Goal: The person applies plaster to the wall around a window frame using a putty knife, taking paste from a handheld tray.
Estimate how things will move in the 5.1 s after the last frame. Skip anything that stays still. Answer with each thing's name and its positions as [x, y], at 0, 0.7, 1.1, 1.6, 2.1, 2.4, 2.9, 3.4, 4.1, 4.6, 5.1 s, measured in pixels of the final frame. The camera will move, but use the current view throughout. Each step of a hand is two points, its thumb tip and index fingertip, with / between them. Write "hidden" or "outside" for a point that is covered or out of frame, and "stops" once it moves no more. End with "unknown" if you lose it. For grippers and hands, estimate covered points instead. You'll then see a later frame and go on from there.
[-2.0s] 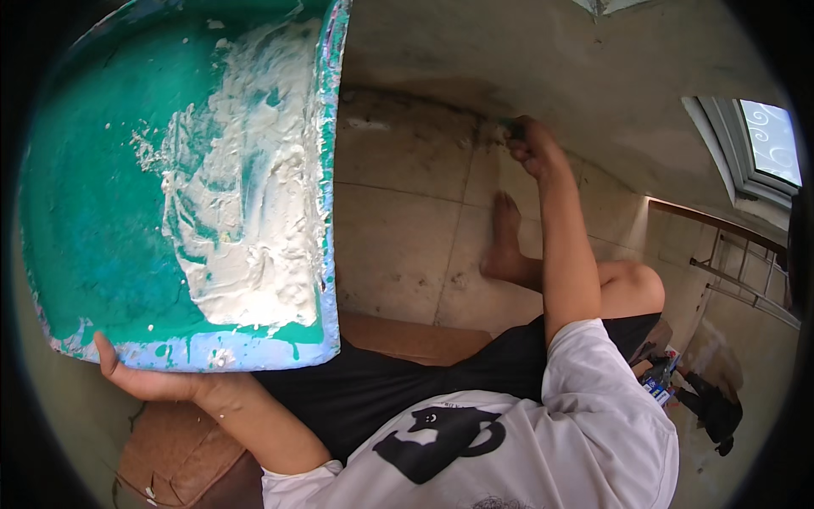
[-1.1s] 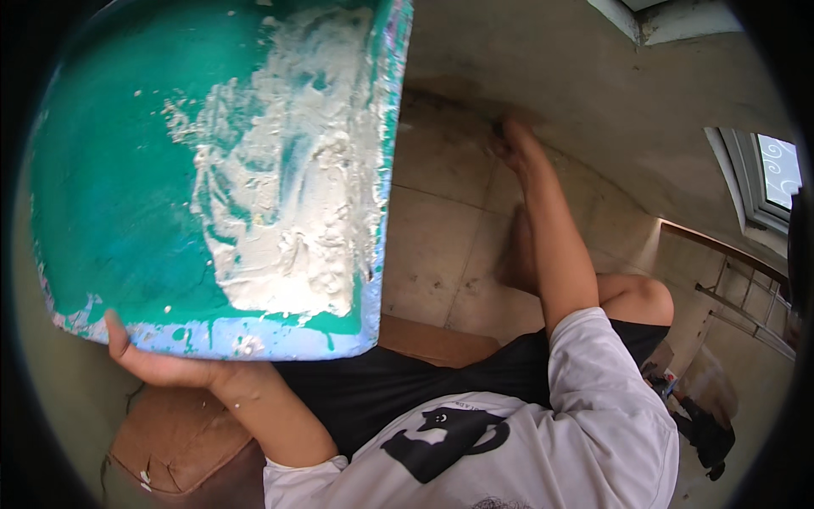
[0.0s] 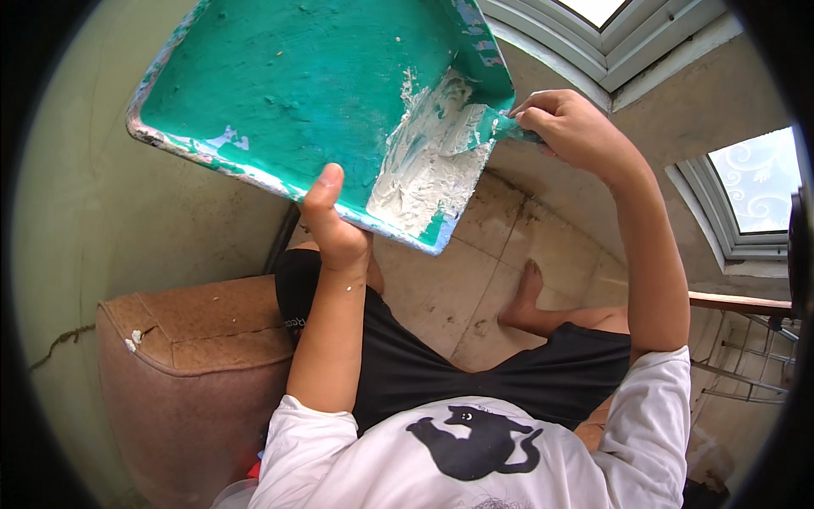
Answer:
green plastic plaster tray: [337, 102] [331, 104] [324, 105] [327, 102] [323, 106] [323, 103] [313, 116] [307, 135] [320, 156] [317, 160] [318, 152]
green putty knife: [496, 127] [483, 120] [492, 133] [479, 132] [483, 168] [463, 169] [530, 166] [532, 197] [510, 184] [515, 182] [500, 167]
left hand: [326, 172]/[334, 129] [323, 172]/[337, 130] [303, 170]/[314, 128] [322, 172]/[332, 133] [315, 173]/[330, 128] [325, 181]/[339, 134] [300, 170]/[314, 136] [229, 194]/[209, 164] [212, 204]/[190, 190] [212, 204]/[178, 194] [212, 200]/[189, 186]
right hand: [526, 116]/[524, 125] [506, 123]/[504, 125] [545, 120]/[526, 127] [506, 122]/[492, 124] [522, 169]/[505, 168] [493, 172]/[481, 168] [601, 195]/[568, 179] [546, 207]/[541, 212] [516, 178]/[513, 179] [518, 178]/[516, 178] [508, 164]/[505, 164]

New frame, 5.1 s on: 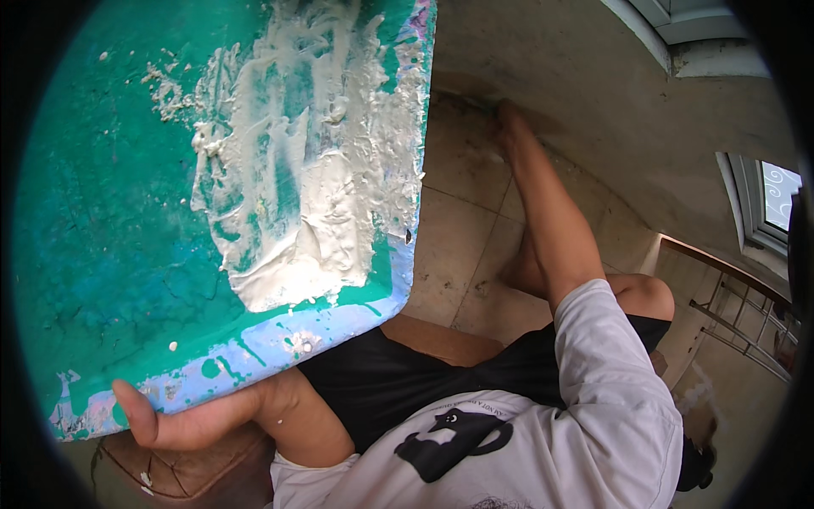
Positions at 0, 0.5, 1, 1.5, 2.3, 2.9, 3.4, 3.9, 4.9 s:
green putty knife: [492, 107] [490, 117] [500, 110] [487, 113] [464, 100] [491, 121] [486, 109] [483, 101] [491, 104]
left hand: [116, 391]/[92, 337] [114, 381]/[93, 331] [113, 372]/[91, 335] [108, 370]/[100, 317] [110, 367]/[98, 325] [108, 354]/[97, 314] [106, 349]/[99, 301] [104, 359]/[98, 308] [100, 354]/[99, 294]
right hand: [502, 103]/[498, 102] [497, 112]/[494, 111] [507, 105]/[502, 105] [492, 107]/[490, 104] [469, 88]/[462, 84] [491, 113]/[486, 116] [486, 119]/[492, 109] [487, 111]/[488, 106] [496, 113]/[496, 108]

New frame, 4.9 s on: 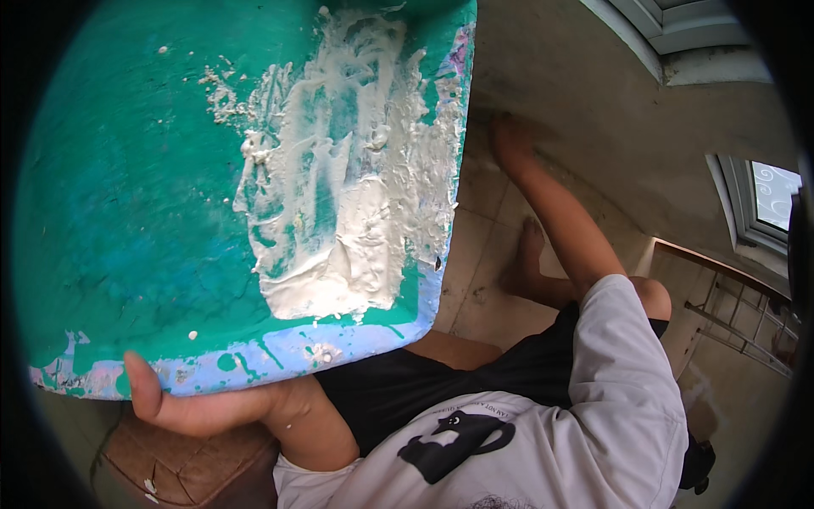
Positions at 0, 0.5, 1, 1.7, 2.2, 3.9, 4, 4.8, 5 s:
green plastic plaster tray: [252, 191] [255, 195] [255, 205] [234, 187] [142, 146] [164, 144] [167, 139] [138, 165] [133, 141]
green putty knife: [492, 117] [510, 127] [523, 121] [550, 135] [614, 198] [452, 304] [454, 305] [559, 242] [520, 221]
left hand: [120, 368]/[114, 304] [121, 360]/[117, 302] [137, 370]/[117, 320] [128, 357]/[114, 284] [139, 336]/[138, 222] [202, 278]/[193, 197] [204, 272]/[196, 194] [126, 288]/[148, 184] [131, 275]/[155, 174]
right hand: [497, 126]/[497, 121] [519, 132]/[520, 127] [533, 135]/[531, 125] [557, 148]/[557, 140] [637, 234]/[633, 211] [494, 336]/[480, 284] [492, 340]/[478, 289] [633, 277]/[600, 222] [605, 263]/[573, 210]

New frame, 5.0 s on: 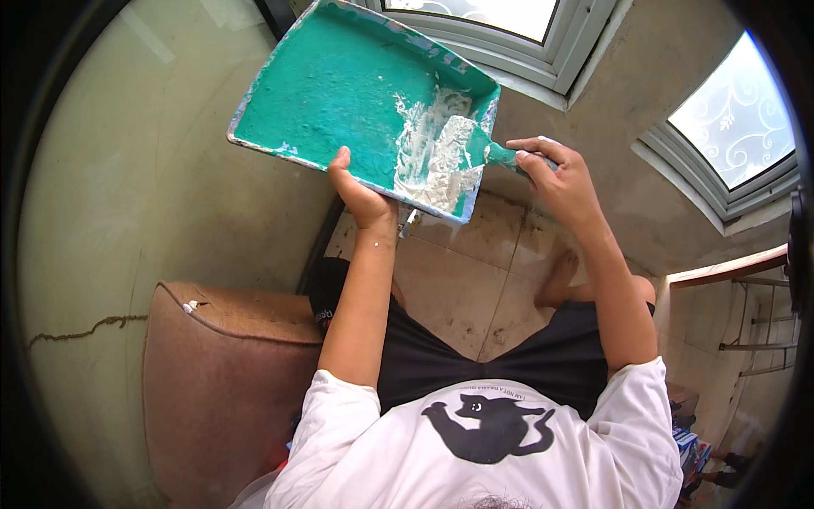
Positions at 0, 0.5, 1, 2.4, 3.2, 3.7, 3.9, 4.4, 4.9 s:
green plastic plaster tray: [366, 108] [366, 116] [371, 127] [373, 139] [374, 140] [374, 139] [374, 133] [374, 138] [377, 144]
green putty knife: [491, 151] [526, 153] [552, 212] [540, 187] [536, 174] [543, 188] [543, 183] [528, 189] [537, 156]
left hand: [342, 149]/[356, 129] [342, 149]/[352, 132] [344, 150]/[342, 138] [341, 145]/[339, 135] [341, 144]/[340, 134] [337, 141]/[334, 131] stops
right hand: [523, 158]/[512, 151] [577, 160]/[555, 157] [575, 217]/[571, 225] [549, 182]/[548, 184] [546, 166]/[545, 171] [554, 182]/[553, 187] [553, 179]/[555, 183] [542, 184]/[542, 187] [548, 153]/[548, 158]

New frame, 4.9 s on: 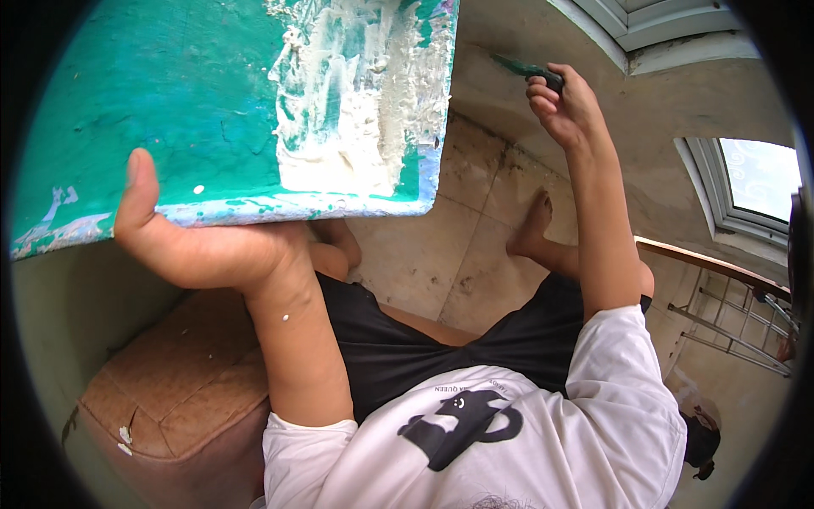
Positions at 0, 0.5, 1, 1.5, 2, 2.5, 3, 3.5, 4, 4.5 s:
green plastic plaster tray: [235, 99] [231, 84] [230, 94] [232, 81] [234, 85] [223, 87] [221, 77] [221, 78] [224, 77] [218, 88]
green putty knife: [527, 70] [496, 92] [520, 111] [544, 85] [571, 68] [550, 120] [548, 108] [553, 84] [552, 59] [585, 70]
left hand: [127, 163]/[147, 103] [131, 152]/[153, 95] [125, 158]/[148, 101] [131, 150]/[158, 97] [132, 145]/[160, 95] [129, 145]/[153, 92] [129, 144]/[159, 88] [132, 140]/[159, 88] [131, 141]/[157, 87] [125, 145]/[154, 90]
right hand: [544, 71]/[541, 78] [507, 87]/[509, 91] [555, 122]/[546, 126] [555, 95]/[569, 87] [587, 73]/[610, 73] [587, 122]/[576, 129] [570, 116]/[572, 116] [572, 87]/[585, 87] [563, 59]/[589, 52] [597, 77]/[615, 71]

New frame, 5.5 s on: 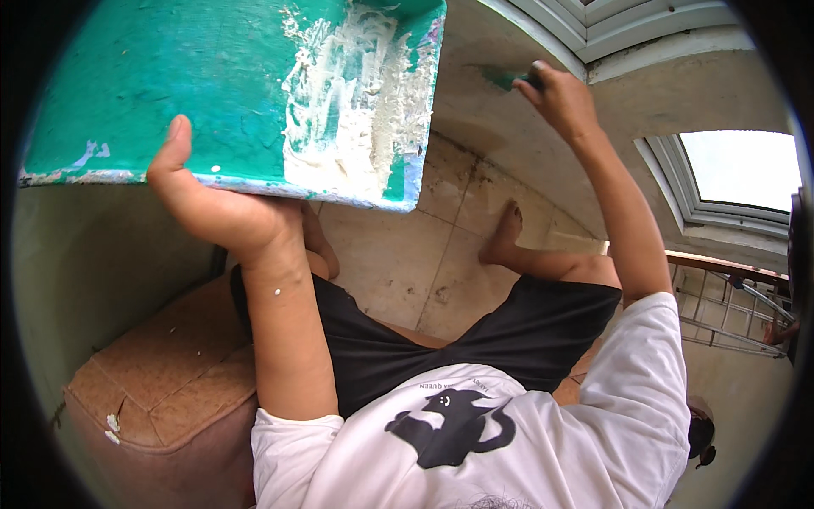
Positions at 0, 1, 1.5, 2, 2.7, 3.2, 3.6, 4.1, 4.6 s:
green plastic plaster tray: [244, 87] [243, 88] [254, 91] [257, 85] [205, 83] [212, 76] [203, 74] [219, 80] [232, 94]
green putty knife: [509, 79] [502, 100] [461, 114] [522, 79] [457, 167] [437, 163] [471, 149] [570, 123] [471, 119]
left hand: [174, 120]/[192, 83] [173, 120]/[195, 80] [168, 125]/[188, 89] [168, 123]/[186, 87] [232, 168]/[250, 97] [235, 171]/[257, 107] [241, 157]/[260, 95] [184, 155]/[190, 93] [188, 146]/[179, 91]
right hand: [522, 84]/[539, 74] [510, 105]/[522, 97] [466, 121]/[477, 111] [530, 84]/[546, 78] [519, 158]/[490, 165] [494, 178]/[472, 165] [540, 167]/[511, 157] [610, 158]/[588, 162] [484, 129]/[491, 132]

